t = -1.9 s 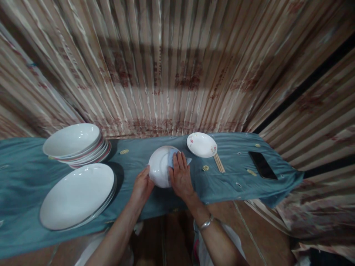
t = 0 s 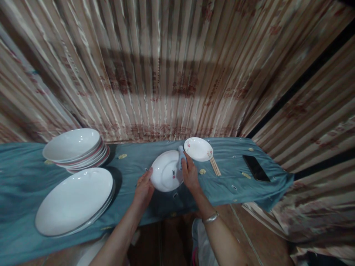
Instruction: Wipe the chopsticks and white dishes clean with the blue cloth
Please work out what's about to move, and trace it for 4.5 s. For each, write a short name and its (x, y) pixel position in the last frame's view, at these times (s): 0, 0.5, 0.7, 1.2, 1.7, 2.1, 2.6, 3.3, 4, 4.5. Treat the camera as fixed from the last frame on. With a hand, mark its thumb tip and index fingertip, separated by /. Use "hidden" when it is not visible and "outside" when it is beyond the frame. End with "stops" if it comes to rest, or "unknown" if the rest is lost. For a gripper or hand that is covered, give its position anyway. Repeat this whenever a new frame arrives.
small white floral dish: (167, 171) (166, 173) (168, 175) (164, 175) (165, 173) (168, 169) (166, 175) (168, 179) (166, 179) (164, 177)
blue cloth: (181, 157) (182, 166) (183, 165) (177, 174) (155, 183) (154, 176) (157, 176) (167, 154) (184, 174) (173, 190)
left hand: (154, 167)/(156, 167) (152, 172)/(156, 169) (155, 173)/(159, 170) (151, 173)/(154, 170) (149, 171)/(157, 170) (150, 169)/(158, 167) (164, 185)/(162, 171) (166, 187)/(166, 176) (162, 185)/(161, 176) (160, 184)/(160, 177)
right hand: (184, 159)/(182, 151) (184, 165)/(183, 159) (184, 165)/(183, 161) (177, 183)/(178, 170) (162, 196)/(152, 185) (159, 185)/(151, 173) (160, 182)/(153, 171) (169, 152)/(166, 157) (185, 176)/(183, 170) (173, 199)/(177, 183)

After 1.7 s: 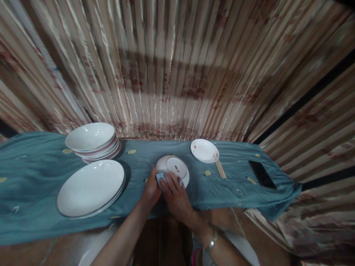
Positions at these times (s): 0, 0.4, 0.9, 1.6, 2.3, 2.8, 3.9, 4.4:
blue cloth: (162, 179) (163, 172) (166, 172) (175, 153) (190, 173) (179, 187) (181, 165) (185, 178)
left hand: (157, 168)/(165, 167) (159, 165)/(167, 164) (172, 181)/(171, 168) (175, 183)/(174, 173) (171, 181)/(169, 173) (170, 180)/(168, 173) (170, 182)/(169, 173) (169, 183)/(168, 174)
right hand: (168, 193)/(159, 180) (167, 181)/(160, 169) (169, 178)/(162, 167) (177, 151)/(174, 155) (191, 176)/(188, 169) (179, 196)/(183, 181) (182, 170)/(182, 161) (185, 184)/(186, 173)

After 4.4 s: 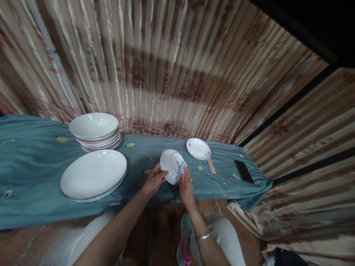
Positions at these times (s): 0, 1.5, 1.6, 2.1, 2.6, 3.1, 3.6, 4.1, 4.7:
blue cloth: (181, 171) (168, 149) (169, 148) (178, 154) (183, 161) (186, 174) (175, 175) (165, 163) (162, 155)
left hand: (170, 172)/(168, 165) (173, 172)/(171, 166) (173, 172)/(171, 166) (173, 173)/(171, 166) (172, 171)/(169, 165) (170, 171)/(167, 165) (168, 169)/(166, 165) (161, 163)/(165, 163) (171, 170)/(169, 166)
right hand: (182, 175)/(183, 167) (169, 152)/(165, 147) (170, 150)/(166, 147) (178, 148)/(174, 150) (184, 157)/(180, 160) (186, 176)/(185, 169) (172, 186)/(177, 172) (164, 178)/(158, 167) (164, 158)/(159, 154)

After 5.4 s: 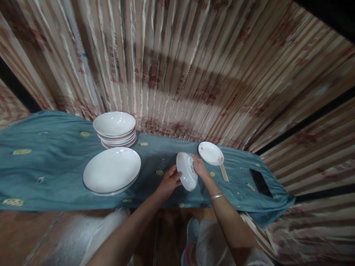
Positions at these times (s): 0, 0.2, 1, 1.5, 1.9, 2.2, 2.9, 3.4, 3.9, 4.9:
small white floral dish: (187, 171) (187, 172) (187, 170) (187, 169) (188, 168) (194, 165) (189, 173) stops
blue cloth: (192, 163) (196, 168) (193, 190) (192, 166) (196, 168) (199, 175) (204, 190) (200, 174) (198, 172) (176, 173)
left hand: (185, 172)/(183, 168) (185, 172)/(183, 169) (186, 171)/(183, 168) (188, 172)/(186, 169) (189, 169)/(187, 165) (198, 175)/(199, 172) (185, 191)/(194, 190) (181, 181)/(179, 167) (179, 181)/(176, 169) (178, 182)/(176, 169)
right hand: (192, 155)/(188, 159) (197, 164)/(192, 164) (195, 189)/(193, 179) (193, 165)/(190, 158) (198, 168)/(194, 164) (200, 172)/(193, 170) (200, 177)/(201, 186) (199, 174)/(200, 168) (201, 173)/(196, 173) (178, 176)/(172, 171)

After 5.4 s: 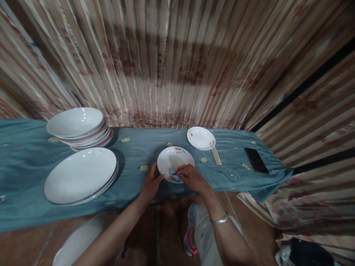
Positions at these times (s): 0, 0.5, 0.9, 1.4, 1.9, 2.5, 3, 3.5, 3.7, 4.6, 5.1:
blue cloth: (176, 177) (182, 157) (167, 156) (167, 177) (181, 171) (183, 150) (165, 150) (161, 167) (168, 175) (196, 165) (198, 184)
right hand: (182, 176)/(174, 176) (184, 161)/(179, 161) (167, 162)/(163, 157) (170, 179)/(163, 181) (186, 174)/(180, 175) (186, 152)/(180, 152) (168, 156)/(164, 149) (165, 171)/(157, 170) (172, 177)/(163, 176) (199, 162)/(192, 162) (192, 170)/(194, 178)

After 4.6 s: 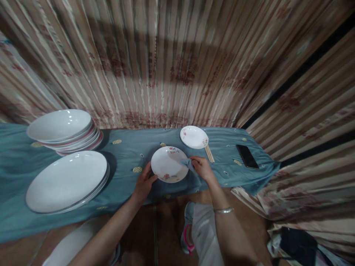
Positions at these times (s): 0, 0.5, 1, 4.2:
small white floral dish: (170, 164) (170, 164) (173, 161) (195, 136)
blue cloth: (189, 164) (192, 183) (194, 183) (191, 157)
left hand: (159, 175)/(156, 160) (160, 174)/(156, 160) (164, 171)/(160, 157) (186, 146)/(181, 137)
right hand: (192, 161)/(186, 162) (186, 169)/(188, 177) (186, 169)/(187, 176) (193, 149)/(193, 146)

